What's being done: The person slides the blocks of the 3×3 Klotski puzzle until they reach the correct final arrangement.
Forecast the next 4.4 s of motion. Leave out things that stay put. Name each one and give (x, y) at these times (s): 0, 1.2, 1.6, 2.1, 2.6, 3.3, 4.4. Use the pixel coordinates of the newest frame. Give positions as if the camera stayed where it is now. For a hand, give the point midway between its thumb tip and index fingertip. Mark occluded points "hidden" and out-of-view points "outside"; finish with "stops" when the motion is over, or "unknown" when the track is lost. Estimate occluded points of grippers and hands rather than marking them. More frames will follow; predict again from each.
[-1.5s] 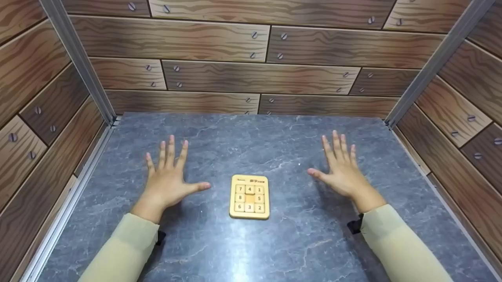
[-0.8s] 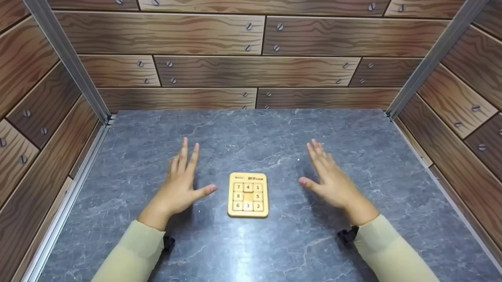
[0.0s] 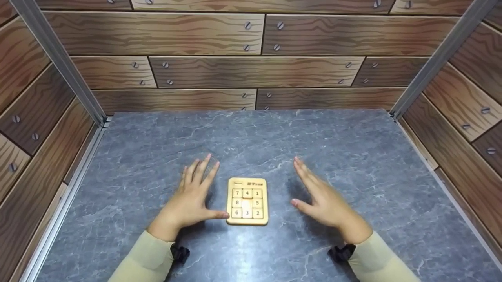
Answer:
left hand: (232, 191) (243, 201) stops
right hand: (299, 183) (274, 214) (273, 219) (270, 221) (261, 221) (263, 211) (269, 219)

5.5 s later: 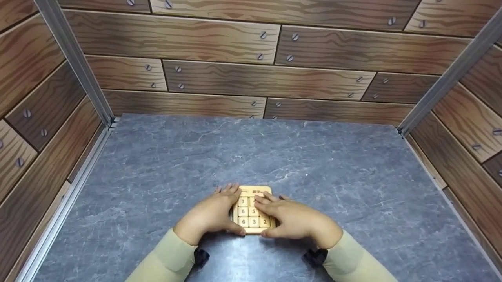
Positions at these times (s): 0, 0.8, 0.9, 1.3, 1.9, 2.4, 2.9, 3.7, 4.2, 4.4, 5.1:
wooden number tile 7: (243, 201) (243, 201) (243, 201) (244, 200) (254, 201) hidden hidden hidden (253, 201) stops
wooden number tile 8: (243, 211) (243, 211) (243, 211) (243, 211) (243, 211) (243, 211) (243, 207) (243, 200) stops
wooden number tile 6: (243, 222) (243, 222) (243, 222) (243, 222) (243, 222) (243, 222) (243, 222) (243, 222) (242, 220) (243, 221) (243, 211)
right hand: (264, 219) (264, 215) (258, 214) (251, 216) (262, 218) (254, 229) (254, 225) (253, 219) (251, 240) (252, 239) (255, 229)

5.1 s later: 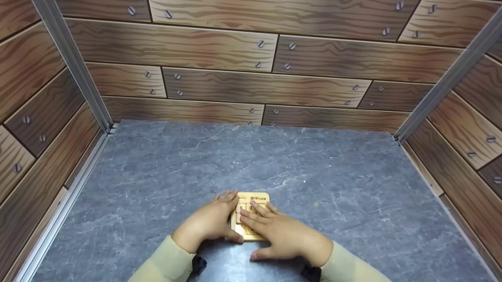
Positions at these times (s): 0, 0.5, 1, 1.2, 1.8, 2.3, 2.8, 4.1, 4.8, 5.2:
wooden number tile 1: hidden hidden hidden hidden hidden (262, 218) (262, 218) (262, 222) (263, 231) (263, 231)
wooden number tile 3: hidden (252, 229) (247, 229) (242, 229) stops
right hand: (252, 236) (264, 241) (259, 246) (258, 248) (267, 234) (277, 243) (271, 247) (274, 238) (274, 225) (273, 225)

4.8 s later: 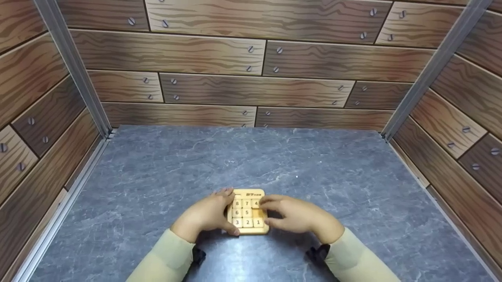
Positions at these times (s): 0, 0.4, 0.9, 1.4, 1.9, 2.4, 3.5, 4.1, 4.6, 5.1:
wooden number tile 7: (246, 203) (246, 203) (246, 203) (246, 203) (249, 203) (257, 203) hidden hidden hidden hidden
wooden number tile 8: (237, 204) (237, 204) (237, 204) (237, 204) (237, 204) (237, 204) (238, 203) (247, 203) hidden hidden
right hand: (268, 216) (267, 217) (269, 224) (263, 213) (259, 217) (266, 215) (249, 219) (258, 216) (247, 226) (248, 219)

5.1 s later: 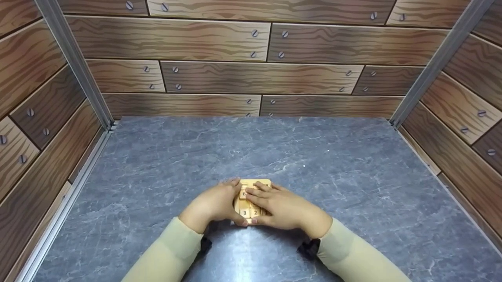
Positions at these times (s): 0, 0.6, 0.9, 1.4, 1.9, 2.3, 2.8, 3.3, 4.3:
wooden number tile 3: (245, 213) (245, 213) (245, 212) (244, 204) stops
wooden number tile 2: (256, 212) (256, 212) (256, 212) (256, 212) (256, 212) (256, 212) (255, 212) (251, 213) (245, 212)
right hand: (255, 209) (256, 230) (258, 227) (260, 219) (264, 218) (272, 227) (271, 227) (266, 231) (281, 230)

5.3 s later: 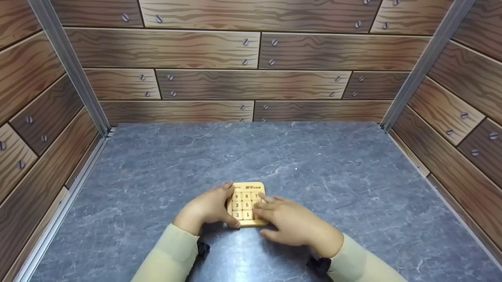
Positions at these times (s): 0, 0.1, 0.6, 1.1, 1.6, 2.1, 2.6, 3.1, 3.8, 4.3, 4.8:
right hand: (263, 223) (265, 219) (266, 227) (266, 222) (266, 214) (268, 217) (255, 206) (257, 209) (263, 208) (248, 208) (255, 208)

